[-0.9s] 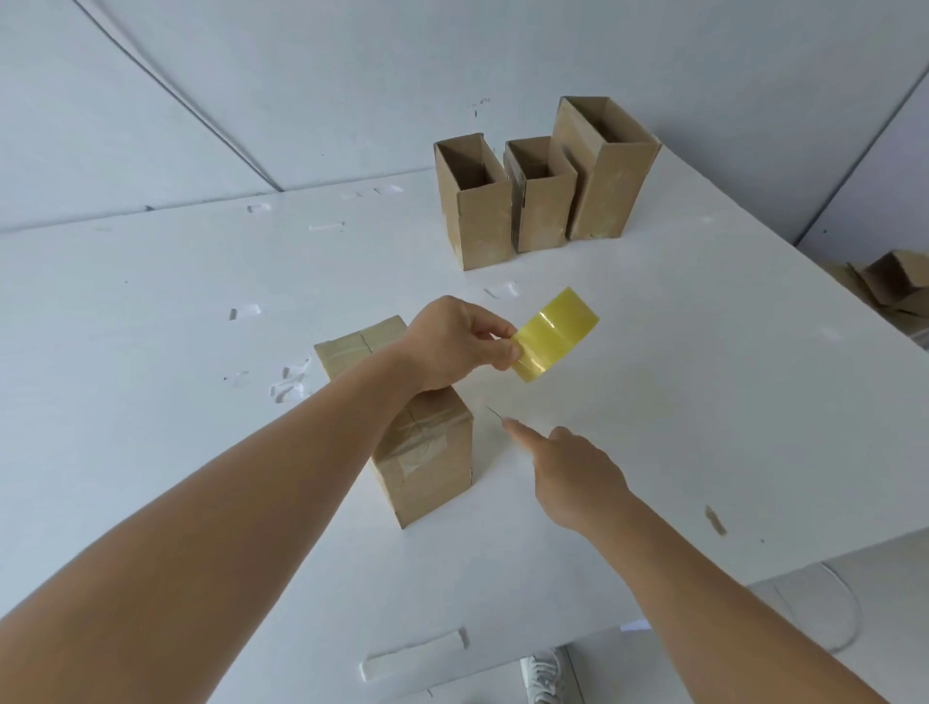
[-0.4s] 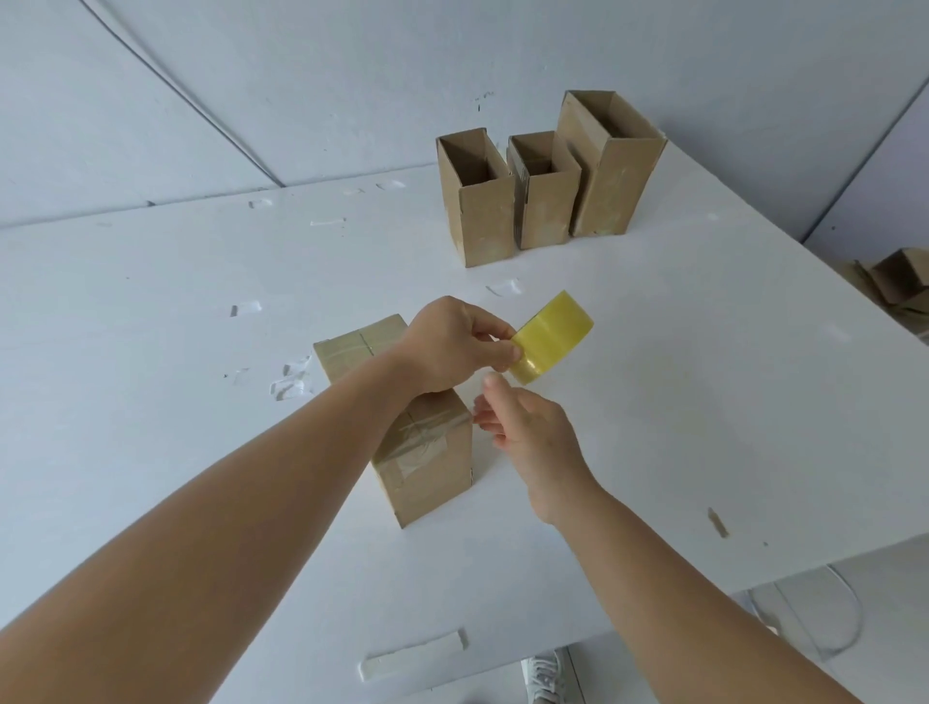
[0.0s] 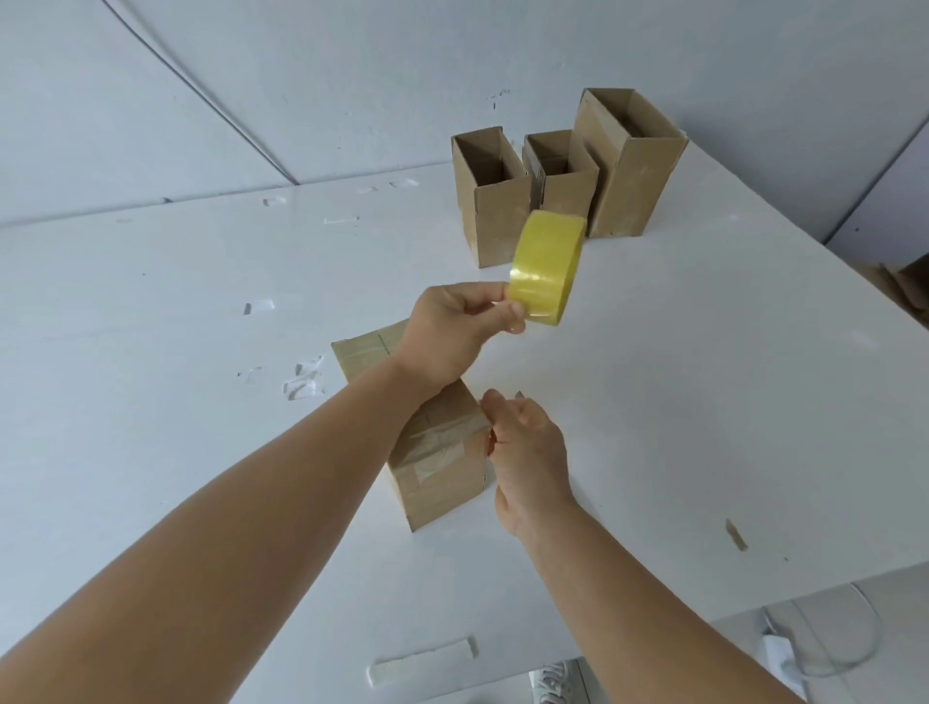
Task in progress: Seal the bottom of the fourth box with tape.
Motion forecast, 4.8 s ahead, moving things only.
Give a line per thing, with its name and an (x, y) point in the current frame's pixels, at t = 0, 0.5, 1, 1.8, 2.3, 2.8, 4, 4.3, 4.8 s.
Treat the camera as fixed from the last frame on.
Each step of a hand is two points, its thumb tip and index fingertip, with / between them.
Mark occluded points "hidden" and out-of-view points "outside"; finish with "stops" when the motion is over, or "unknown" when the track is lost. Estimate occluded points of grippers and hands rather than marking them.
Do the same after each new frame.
yellow tape roll: (547, 267) (529, 268) (554, 278) (603, 334) (615, 418) (628, 418) stops
blue-handled knife: (520, 396) (522, 400) (555, 475) stops
brown cardboard box: (427, 438) (427, 438) (427, 438) (427, 438) (433, 441) (433, 440) (369, 298) (380, 290) (417, 214)
left hand: (518, 309)/(522, 309) (501, 302)/(506, 300) (517, 305)/(525, 303) (608, 352)/(543, 334) (448, 449)/(432, 406) (429, 469)/(417, 416) (362, 314)/(340, 328) (358, 340)/(344, 298) (384, 283)/(390, 242)
right hand: (483, 394)/(491, 418) (504, 404)/(492, 405) (550, 309)/(551, 305) (617, 318)/(653, 359) (594, 436)/(607, 446) (446, 439)/(463, 365) (396, 310)/(435, 278) (437, 323)/(435, 280) (469, 274)/(459, 236)

